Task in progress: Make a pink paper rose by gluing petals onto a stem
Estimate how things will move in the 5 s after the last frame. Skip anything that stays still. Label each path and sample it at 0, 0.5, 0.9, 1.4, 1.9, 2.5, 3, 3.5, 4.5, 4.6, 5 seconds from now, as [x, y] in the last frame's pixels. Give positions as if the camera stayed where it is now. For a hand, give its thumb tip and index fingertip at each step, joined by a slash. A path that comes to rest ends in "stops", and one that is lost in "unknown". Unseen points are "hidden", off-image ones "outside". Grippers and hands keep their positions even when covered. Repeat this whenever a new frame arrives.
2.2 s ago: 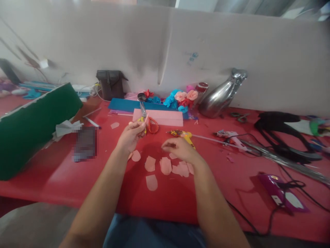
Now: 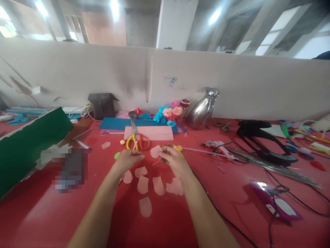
thin stem with pink tip: [135, 147] [133, 146] [130, 144] [129, 145] [137, 148] [137, 147] [134, 147] [130, 146] [139, 154] [141, 155] [139, 156]
pink paper petal: [156, 152] [146, 154] [139, 151] [140, 151] [148, 158] [149, 157] [148, 155] [145, 152] [152, 154] [152, 153] [155, 151]
left hand: [144, 157]/[143, 156] [145, 154]/[143, 154] [139, 152]/[137, 152] [139, 152]/[139, 152] [146, 158]/[148, 156] [145, 159]/[144, 157] [142, 156]/[143, 155] [139, 154]/[140, 153] [138, 170]/[140, 166] [138, 172]/[141, 167] [139, 173]/[139, 171]
right hand: [159, 152]/[160, 152] [159, 150]/[159, 150] [148, 165]/[147, 165] [166, 169]/[165, 171] [153, 158]/[151, 153] [152, 155]/[154, 156] [154, 156]/[152, 156] [154, 158]/[153, 157] [158, 154]/[156, 152] [159, 154]/[157, 152] [161, 151]/[160, 149]

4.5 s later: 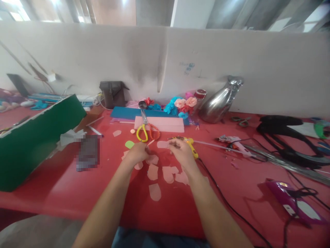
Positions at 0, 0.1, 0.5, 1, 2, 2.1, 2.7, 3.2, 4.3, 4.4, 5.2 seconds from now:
thin stem with pink tip: [150, 144] [152, 145] [150, 146] [149, 136] [151, 140] stops
yellow hot glue gun: [189, 143] [189, 143] [189, 143] [189, 143] [193, 137] [191, 137] [190, 142] [179, 148] stops
pink paper petal: [163, 145] [163, 144] [166, 142] [160, 147] [156, 152] stops
pink paper petal: [153, 160] [153, 159] [153, 164] [154, 171] stops
left hand: [148, 159]/[150, 155] [148, 161]/[151, 156] [150, 162]/[149, 160] [157, 145]/[156, 147] [156, 150]/[152, 148] [156, 150]/[152, 148] [154, 151]/[154, 151] [152, 149]/[152, 151] [155, 152]/[152, 151] stops
right hand: [170, 145]/[168, 143] [170, 145]/[168, 143] [172, 143]/[171, 141] [165, 148]/[163, 146] [188, 146]/[186, 141] [186, 145]/[185, 141] [180, 148]/[180, 146] [174, 152]/[174, 155] [174, 152]/[175, 152] stops

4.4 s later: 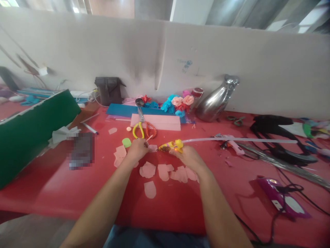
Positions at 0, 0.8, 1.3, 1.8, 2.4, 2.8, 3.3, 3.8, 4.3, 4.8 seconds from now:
thin stem with pink tip: [148, 138] [149, 139] [148, 139] [148, 139] [148, 139] [149, 139] [149, 137] [155, 141] [156, 130] [161, 136]
yellow hot glue gun: [176, 145] [175, 144] [175, 143] [176, 144] [176, 145] [174, 143] [185, 140] [191, 140] stops
pink paper petal: [153, 148] [153, 148] [153, 148] [153, 148] [153, 148] [153, 148] [155, 146] [157, 146] [169, 135] [168, 133]
left hand: [152, 149]/[148, 149] [152, 149]/[148, 149] [152, 148]/[148, 149] [151, 149]/[148, 149] [151, 150]/[148, 149] [152, 149]/[148, 149] [152, 147]/[151, 147] [154, 148]/[157, 142] [154, 133]/[158, 133] [162, 139]/[163, 140]
right hand: [170, 150]/[172, 150] [169, 148]/[172, 150] [169, 147]/[174, 150] [170, 149]/[174, 150] [171, 150]/[173, 150] [169, 147]/[173, 149] [187, 141]/[191, 143] [161, 147]/[156, 150] [173, 131]/[170, 131] [174, 131]/[172, 130]

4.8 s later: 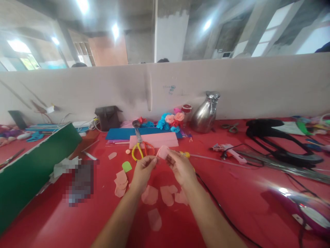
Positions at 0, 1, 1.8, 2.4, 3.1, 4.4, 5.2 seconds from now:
thin stem with pink tip: [157, 156] [158, 157] [158, 159] [158, 159] [158, 159] [160, 161] [160, 162]
right hand: [168, 149]/[166, 148] [168, 150]/[165, 150] [166, 150]/[163, 151] [166, 150]/[163, 151] [165, 151]/[163, 152] [164, 153]/[164, 155] [163, 154]/[164, 159]

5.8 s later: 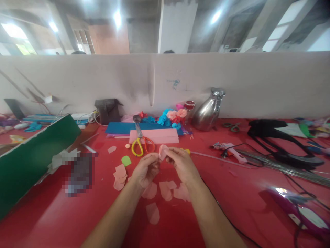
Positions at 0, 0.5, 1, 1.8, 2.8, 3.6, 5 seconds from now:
pink paper petal: [163, 152] [163, 152] [163, 152] [163, 152] [163, 152] [154, 147] [150, 151]
left hand: [159, 155]/[158, 157] [159, 155]/[158, 155] [158, 154]/[158, 157] [159, 156]/[159, 156] [161, 158]/[159, 157] [155, 154]/[154, 153] [151, 156]/[151, 152]
right hand: [166, 149]/[164, 153] [166, 149]/[165, 154] [166, 149]/[164, 153] [165, 149]/[165, 152] [165, 149]/[163, 152] [153, 163]/[151, 159] [154, 161]/[150, 159]

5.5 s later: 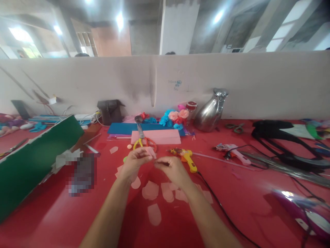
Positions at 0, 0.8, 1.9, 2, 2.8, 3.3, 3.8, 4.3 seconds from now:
right hand: [155, 164]/[151, 163] [155, 165]/[151, 164] [154, 164]/[150, 162] [154, 164]/[149, 162] [153, 162]/[148, 162] [154, 160]/[150, 159] [155, 158]/[151, 156] [156, 159]/[151, 156]

